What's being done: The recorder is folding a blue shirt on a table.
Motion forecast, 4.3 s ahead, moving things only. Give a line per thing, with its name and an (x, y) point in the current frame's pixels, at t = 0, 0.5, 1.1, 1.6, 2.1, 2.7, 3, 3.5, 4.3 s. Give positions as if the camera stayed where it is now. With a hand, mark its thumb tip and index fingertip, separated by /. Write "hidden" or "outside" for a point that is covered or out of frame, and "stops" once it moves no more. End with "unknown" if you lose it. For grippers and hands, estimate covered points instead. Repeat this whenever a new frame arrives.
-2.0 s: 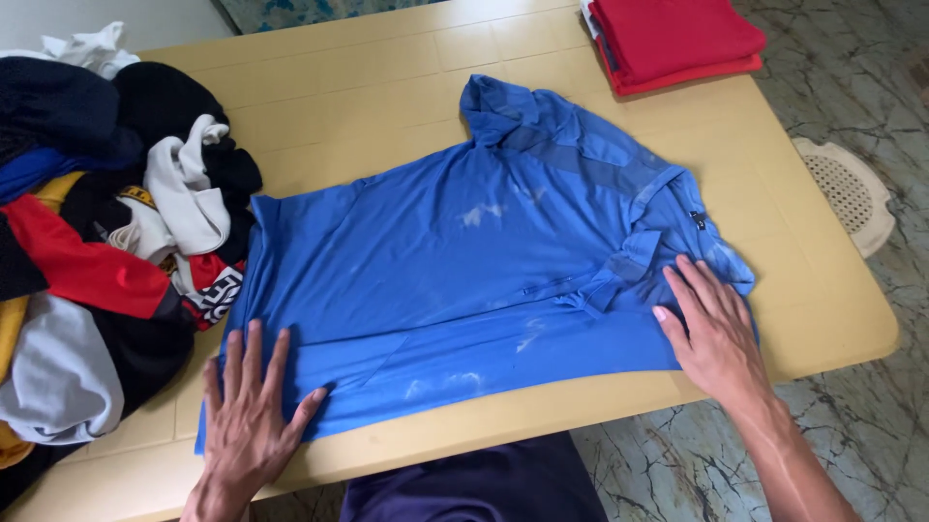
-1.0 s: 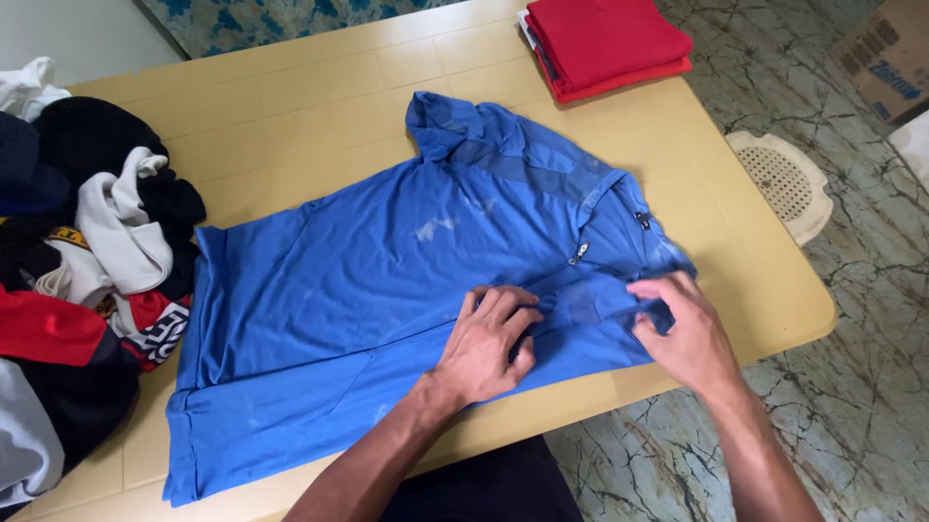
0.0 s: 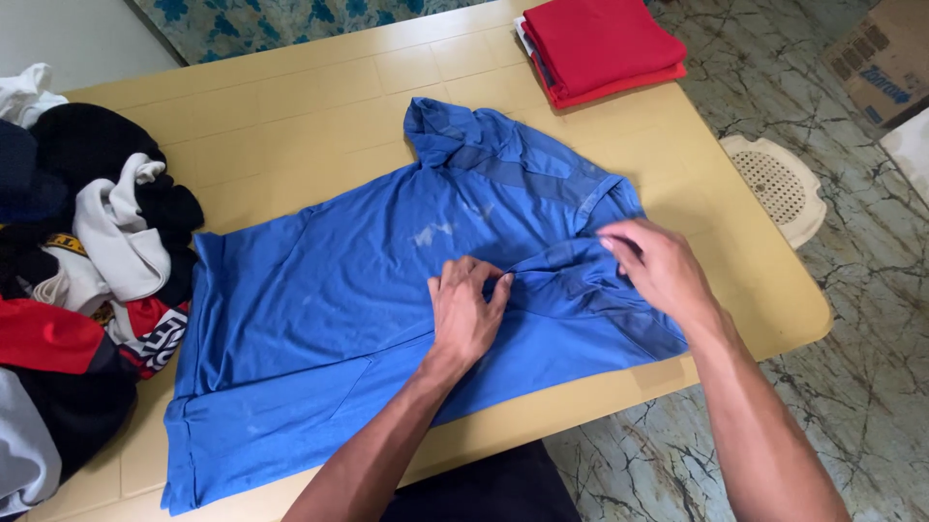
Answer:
blue shirt: (418, 290) (418, 290) (446, 289) (477, 292) (477, 292) (477, 292) (480, 284) (477, 280) (478, 308)
left hand: (509, 278)/(500, 282) (514, 324)/(513, 309) (444, 313)/(437, 278) (350, 354)/(311, 311) (345, 340)/(303, 295) (352, 278)/(316, 234) (302, 244)/(289, 213) (298, 239)/(282, 212) (249, 294)/(247, 279)
right hand: (603, 246)/(601, 235) (635, 286)/(629, 269) (578, 288)/(585, 254) (642, 283)/(665, 239) (593, 234)/(610, 193) (552, 172)/(568, 136) (516, 137)/(506, 101) (486, 113)/(498, 106) (598, 161)/(595, 138)

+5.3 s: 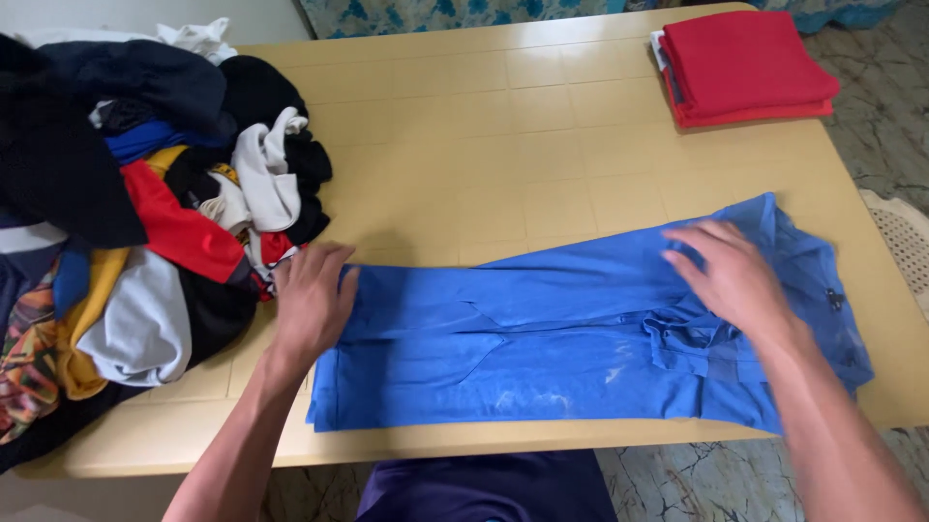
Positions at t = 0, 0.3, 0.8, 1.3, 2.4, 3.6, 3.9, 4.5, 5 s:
blue shirt: (581, 326) (578, 328) (578, 327) (576, 328) (588, 325) (583, 325) (583, 320) (561, 324) (568, 323)
left hand: (355, 272)/(349, 249) (333, 277)/(323, 267) (352, 265)/(347, 266) (358, 282)/(363, 268) (385, 316)/(380, 302) (364, 245)/(352, 241) (362, 253)/(353, 241) (694, 368)/(701, 318) (714, 332)/(714, 315)
right hand: (670, 255)/(671, 238) (635, 250)/(645, 241) (623, 246)/(631, 228) (617, 250)/(613, 236) (639, 314)/(644, 289) (638, 268)/(653, 238) (647, 278)/(666, 250) (761, 265)/(779, 278) (791, 315)/(792, 294)

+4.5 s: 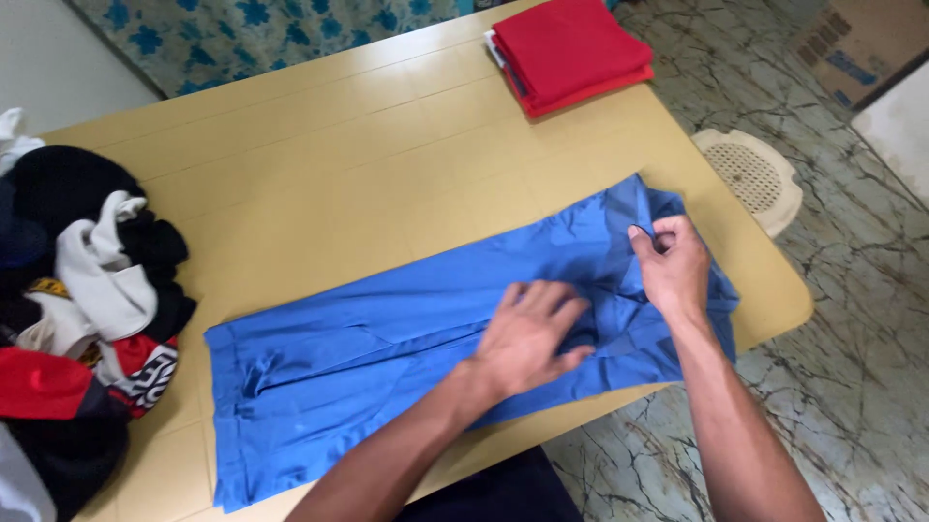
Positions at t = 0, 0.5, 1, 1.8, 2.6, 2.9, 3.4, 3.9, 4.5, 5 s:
blue shirt: (472, 336) (492, 332) (494, 332) (470, 317) (504, 336) (498, 346) (486, 332) (491, 335) (495, 331) (475, 333)
left hand: (588, 353)/(582, 302) (595, 315)/(591, 298) (584, 346)/(582, 330) (546, 277)/(533, 235) (530, 276)/(521, 246) (528, 315)/(523, 266) (593, 348)/(588, 320) (593, 331)/(588, 323) (587, 307)/(589, 292) (547, 341)/(552, 311)
right hand: (631, 231)/(649, 238) (661, 273)/(658, 254) (624, 246)/(634, 217) (636, 259)/(632, 249) (601, 256)/(606, 230) (572, 298)/(583, 251) (681, 314)/(688, 306) (644, 313)/(666, 298) (660, 281)/(667, 262) (651, 318)/(654, 286)

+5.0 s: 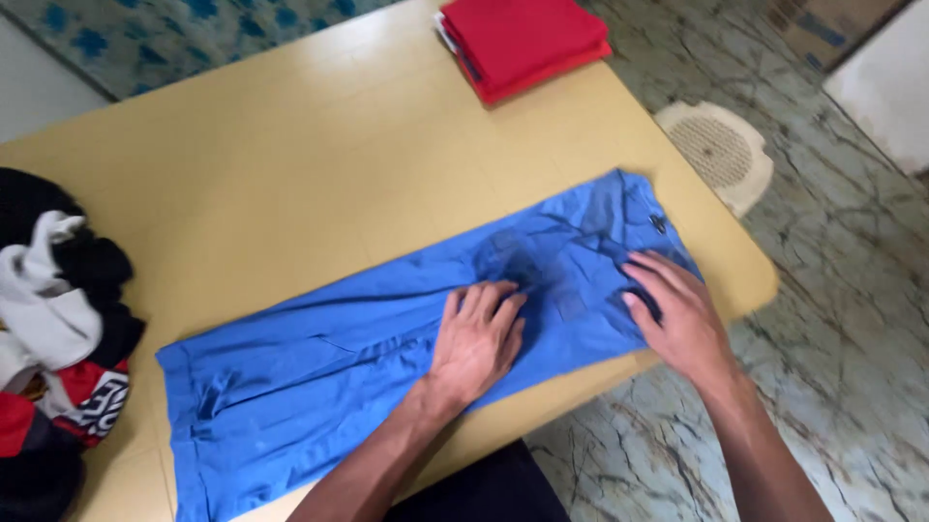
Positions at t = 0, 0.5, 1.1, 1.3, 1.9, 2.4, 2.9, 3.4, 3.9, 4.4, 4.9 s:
blue shirt: (428, 331) (408, 348) (358, 367) (358, 367) (379, 344) (395, 349) (494, 314) (513, 313) (495, 318) (474, 320) (456, 340)
left hand: (518, 328)/(520, 298) (377, 353)/(356, 312) (282, 386)/(256, 372) (281, 383)/(254, 365) (216, 398)/(153, 410) (214, 395)/(187, 402) (422, 297)/(399, 285) (411, 306)/(414, 287) (368, 338)/(364, 295) (327, 294)/(312, 293) (273, 300)/(266, 288)
right hand: (621, 297)/(623, 264) (559, 295)/(564, 243) (414, 285)/(411, 256) (349, 325)/(338, 293) (341, 374)/(345, 314) (314, 404)/(312, 340) (468, 335)/(464, 319) (457, 372)/(470, 319) (488, 367)/(476, 344) (352, 455)/(383, 421) (353, 492)/(362, 480)

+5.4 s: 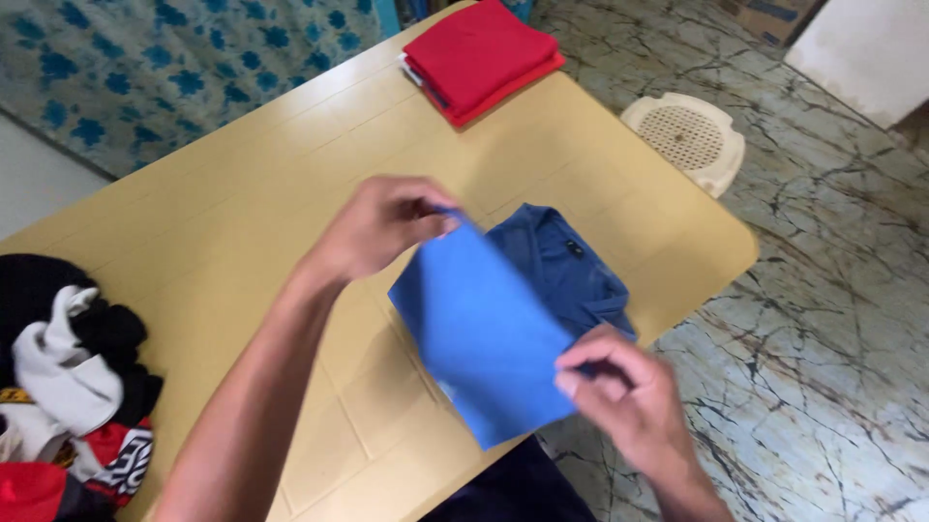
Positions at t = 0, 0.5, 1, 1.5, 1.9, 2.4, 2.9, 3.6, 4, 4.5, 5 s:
blue shirt: (508, 319) (551, 302) (546, 299) (528, 307) (537, 307) (530, 321) (543, 301) (545, 268) (547, 282) (533, 231) outside
left hand: (449, 223)/(455, 214) (572, 198)/(562, 193) (549, 247)/(556, 225) (524, 275)/(525, 231) (486, 275)/(457, 251) (474, 308)/(439, 289) (493, 291)/(465, 278) (499, 277)/(475, 258) (496, 273)/(497, 273) (472, 206)/(480, 187) outside
right hand: (565, 384)/(564, 370) (645, 316)/(659, 298) (565, 288)/(579, 253) (544, 295)/(584, 248) (594, 346)/(631, 313) (575, 352)/(642, 316) (597, 288)/(641, 258) (587, 292)/(628, 284) (603, 287)/(600, 281) (593, 232)/(590, 218) outside

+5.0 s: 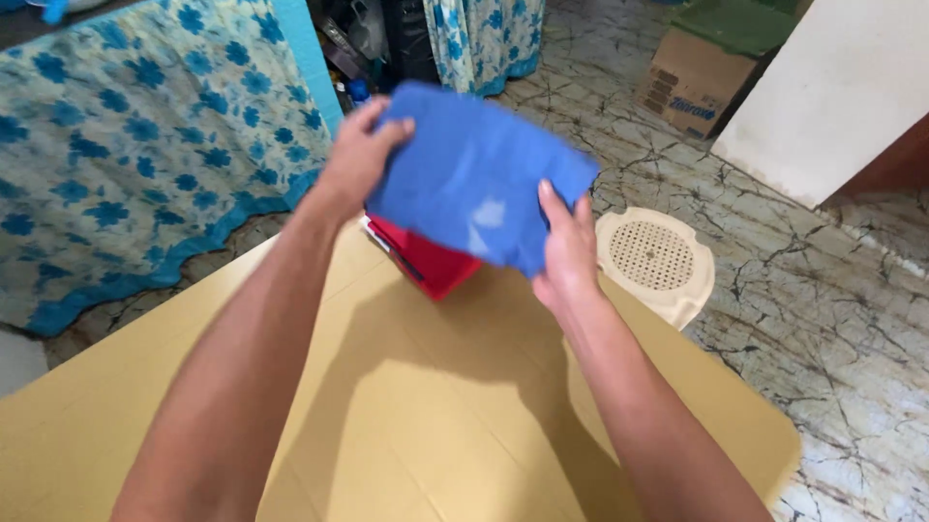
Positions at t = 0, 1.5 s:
blue shirt: (476, 174) (430, 236)
left hand: (412, 126)/(416, 114) (400, 428)/(368, 383)
right hand: (539, 184)/(546, 165) (474, 357)/(471, 342)

